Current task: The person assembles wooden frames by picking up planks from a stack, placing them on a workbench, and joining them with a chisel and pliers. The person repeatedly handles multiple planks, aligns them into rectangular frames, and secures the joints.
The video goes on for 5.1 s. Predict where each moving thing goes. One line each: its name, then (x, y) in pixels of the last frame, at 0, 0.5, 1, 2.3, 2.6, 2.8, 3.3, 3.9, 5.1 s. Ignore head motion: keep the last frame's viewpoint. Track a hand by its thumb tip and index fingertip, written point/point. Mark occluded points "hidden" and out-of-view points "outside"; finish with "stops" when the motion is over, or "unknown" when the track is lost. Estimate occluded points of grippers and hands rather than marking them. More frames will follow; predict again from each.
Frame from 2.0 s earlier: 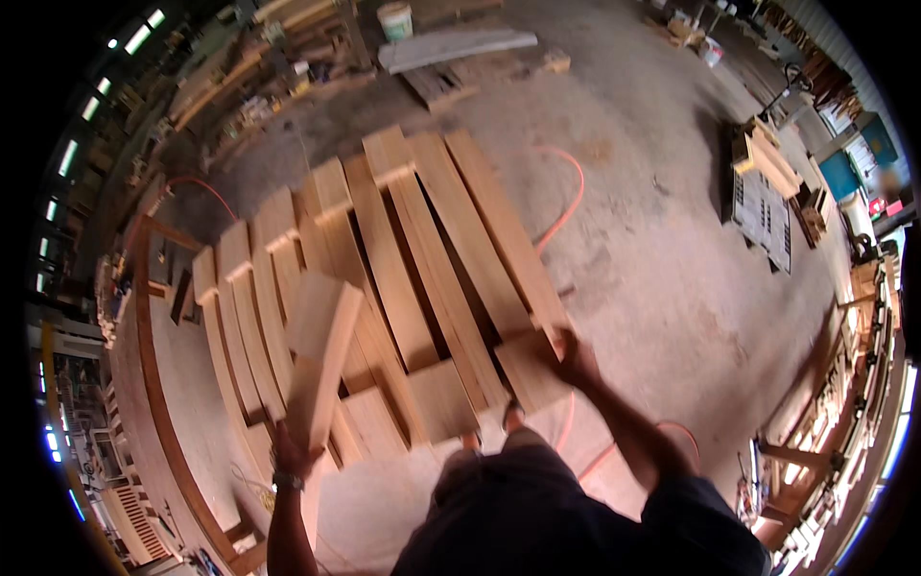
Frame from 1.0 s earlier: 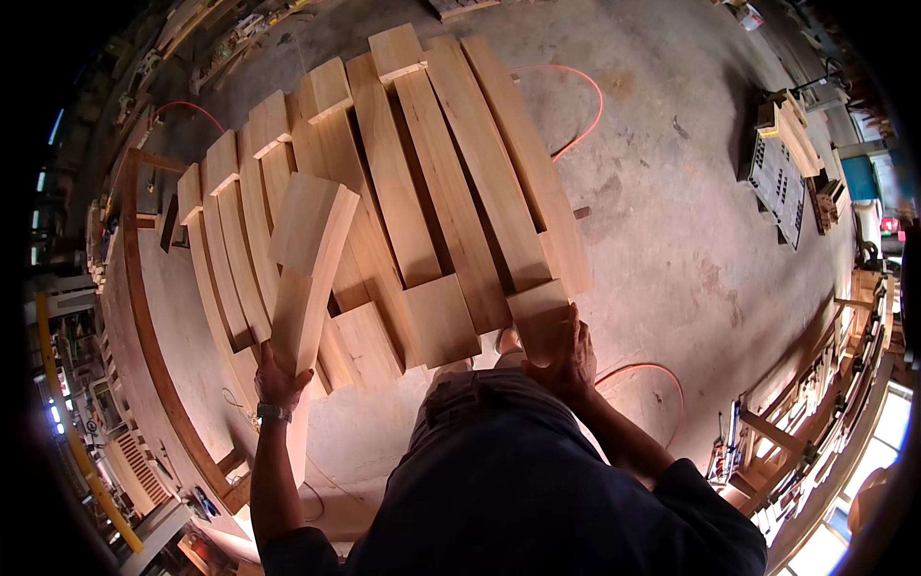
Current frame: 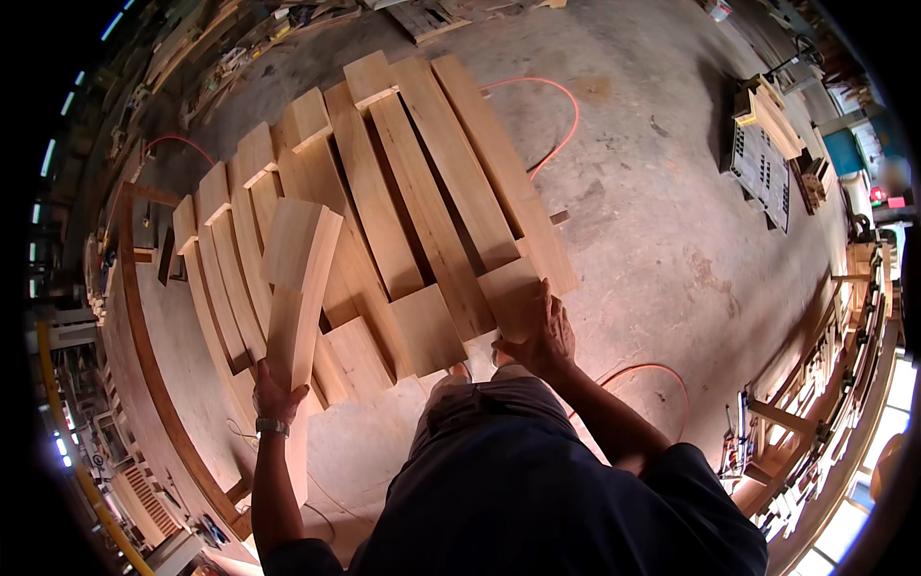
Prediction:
wooden plank with block end: (291, 343) (289, 344) (291, 340) (462, 161) (517, 161) (502, 158) stops
wooden plank with block end: (469, 190) (468, 192) (466, 192) (458, 173) stops
left hand: (303, 387)/(273, 359) (303, 387)/(273, 359) (304, 388)/(271, 359) (469, 126)/(474, 136) (531, 147)/(507, 151) (506, 145)/(473, 139) (510, 189)/(491, 165) (419, 359)/(398, 325) (456, 468)/(453, 464)
right hand: (503, 347)/(548, 281) (501, 346)/(548, 281) (504, 340)/(549, 280) (560, 350)/(614, 265) (570, 329)/(600, 276) (556, 307)/(575, 255) (558, 285)/(570, 260) (566, 287)/(563, 290) (551, 339)/(548, 354)

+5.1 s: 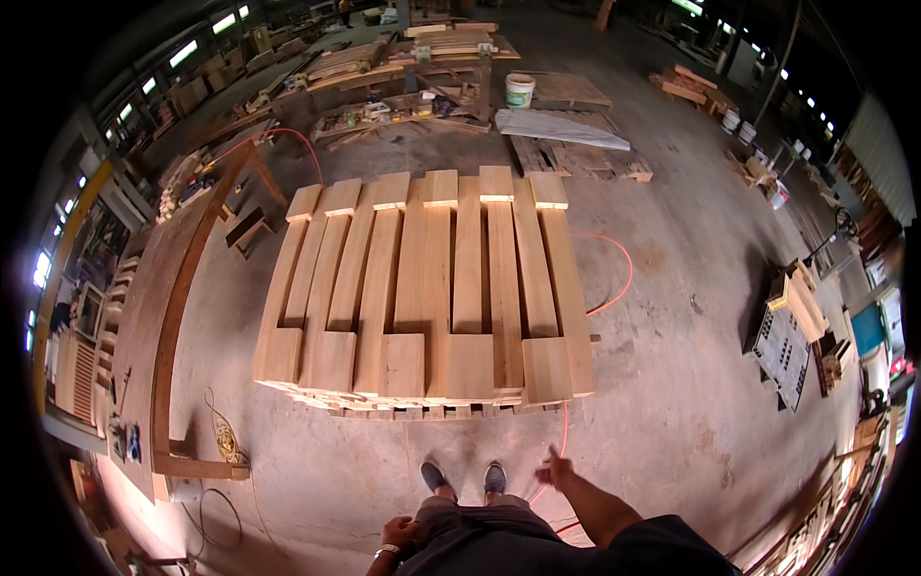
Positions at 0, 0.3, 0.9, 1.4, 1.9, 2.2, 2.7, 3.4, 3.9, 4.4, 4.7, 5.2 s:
left hand: (419, 523)/(415, 522) (409, 561)/(411, 561) outside outside outside outside (173, 561)/(178, 560) (143, 532)/(147, 531) (125, 518)/(128, 519) (141, 520)/(144, 524) (121, 486)/(125, 491) (112, 450)/(115, 453)
right hand: (549, 446)/(541, 462) (539, 513)/(556, 516) (392, 495)/(404, 490) (323, 504)/(330, 500) (197, 520)/(203, 518) (192, 542)/(198, 540) (158, 534)/(163, 534) (132, 503)/(137, 503) (133, 499)/(138, 502) (132, 480)/(134, 482) (114, 423)/(117, 426) (126, 435)/(128, 439)

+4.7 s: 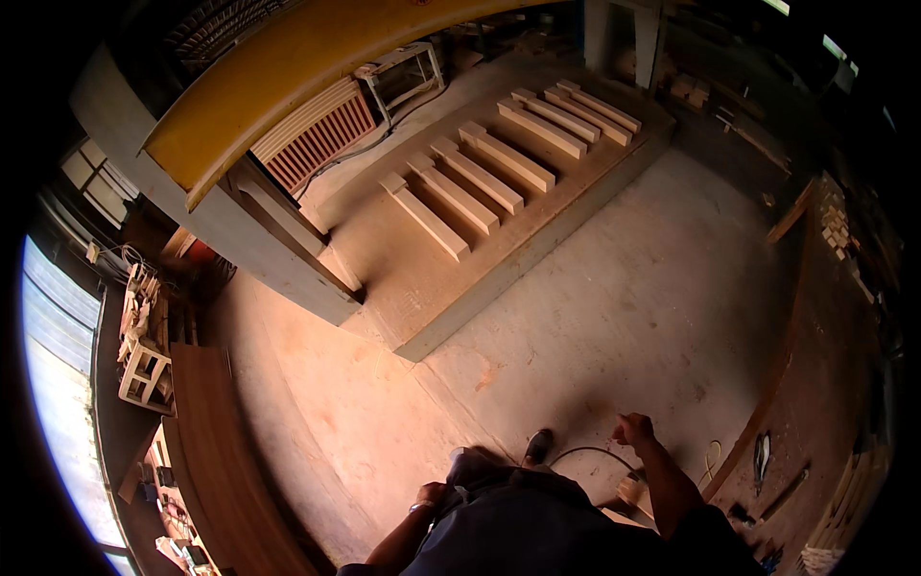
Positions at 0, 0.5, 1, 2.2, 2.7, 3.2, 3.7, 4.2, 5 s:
wooden plank with block end: (426, 217) (426, 217) (426, 217) (419, 228) (414, 270) (414, 276) (420, 299) (443, 286) (633, 248)
wooden plank with glue-streaked block end: (455, 194) (455, 194) (455, 194) (455, 194) (464, 198) (481, 227) (520, 260) (593, 343) (767, 384)
left hand: (449, 486)/(446, 492) (466, 392)/(465, 398) (465, 313)/(460, 316) (454, 279)/(427, 281) (447, 336)/(414, 335) (428, 279)/(399, 280) (424, 319)/(402, 308) (434, 294)/(428, 285) (621, 260)/(620, 252)
right hand: (617, 418)/(615, 427) (610, 446)/(609, 455) (569, 367)/(577, 379) (487, 236)/(501, 217) (490, 236)/(497, 221) (501, 270)/(513, 247) (536, 298)/(540, 284) (577, 381)/(596, 389) (731, 396)/(737, 415)

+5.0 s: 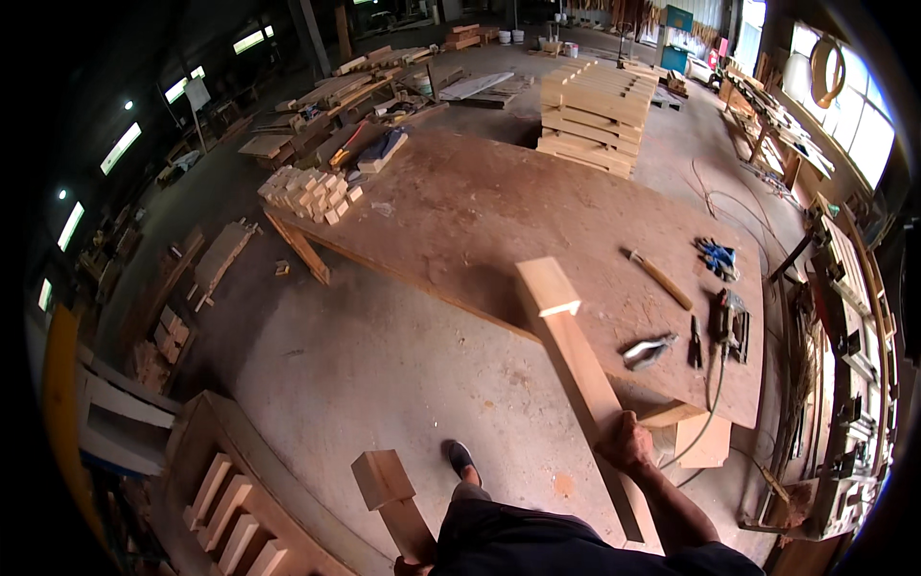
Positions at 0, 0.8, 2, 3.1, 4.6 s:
wooden plank with block end: (410, 536) (376, 337) (423, 236) (415, 205) (415, 205)
wooden plank with glue-streaked block end: (590, 396) (556, 263) (558, 245) (479, 229) (504, 329)
left hand: (436, 556)/(421, 551) (379, 372)/(360, 354) (422, 241)/(424, 227) (453, 265)/(465, 243) (519, 382)/(568, 377)
right hand: (604, 439)/(622, 423) (554, 313)/(586, 300) (546, 353)/(576, 344) (491, 358)/(503, 371) (610, 501)/(590, 504)

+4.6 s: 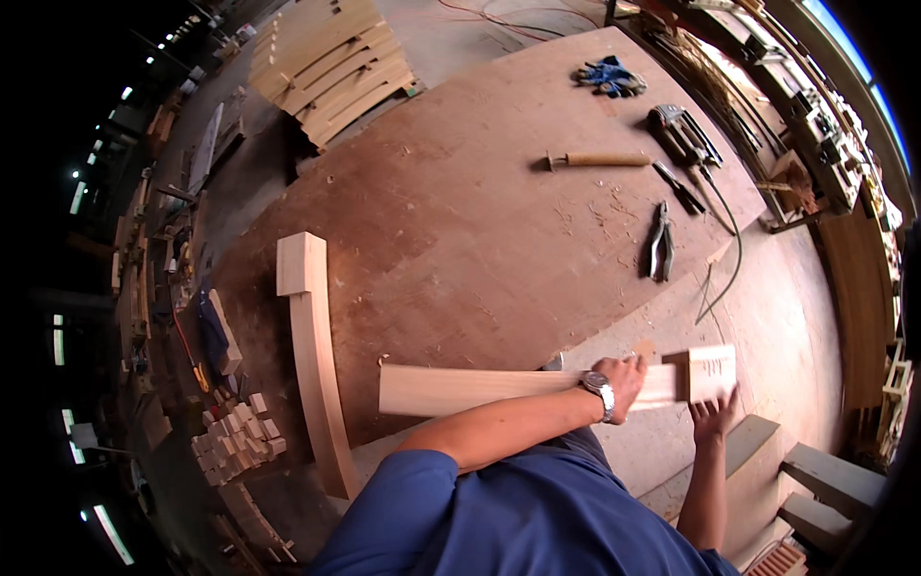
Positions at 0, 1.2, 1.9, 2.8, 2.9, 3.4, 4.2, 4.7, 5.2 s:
wooden plank with glue-streaked block end: (554, 386) (448, 260) (429, 262) (439, 273) (441, 273) (444, 276) (458, 293) stops
black-handled chisel: (679, 189) (679, 189) (698, 228) (571, 420) (573, 420) (580, 420) (578, 408) (596, 382) (593, 366)
left hand: (614, 406)/(639, 354) (473, 250)/(468, 256) (478, 248)/(473, 255) (495, 272)/(487, 275) (495, 272)/(487, 275) (479, 259)/(470, 264) (459, 264)/(454, 269) (466, 259)/(455, 268) (465, 260)/(454, 269)
right hand: (739, 385)/(716, 385) (675, 225)/(687, 212) (697, 223)/(701, 232) (576, 432)/(580, 443) (577, 434)/(581, 441) (583, 438)/(592, 429) (575, 432)/(584, 417) (596, 404)/(603, 389) (599, 387)/(603, 373)

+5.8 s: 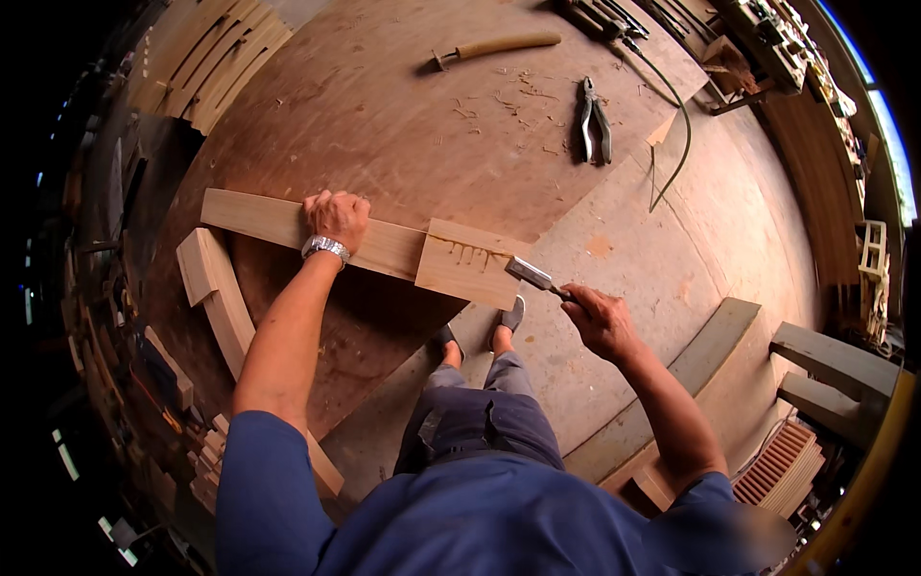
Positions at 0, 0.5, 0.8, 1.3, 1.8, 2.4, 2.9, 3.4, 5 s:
wooden plank with glue-streaked block end: (366, 242) (365, 239) (365, 238) (362, 234) (376, 240) (397, 240) (397, 237) (396, 240) (402, 249)
black-handled chisel: (548, 285) (517, 310) (503, 296) (509, 291) (520, 289) (533, 279) (532, 272) (526, 271) (602, 208)
left hand: (362, 198)/(355, 213) (361, 197)/(355, 212) (363, 197)/(357, 209) (364, 197)/(358, 209) (378, 202)/(370, 217) (403, 202)/(396, 218) (405, 200)/(399, 216) (403, 202)/(397, 219) (395, 208)/(389, 225)
right hand: (562, 302)/(562, 289) (528, 338)/(532, 310) (505, 329)/(519, 297) (514, 328)/(511, 294) (519, 324)/(524, 294) (522, 316)/(537, 286) (519, 304)/(537, 272) (514, 303)/(528, 272) (625, 219)/(606, 201)

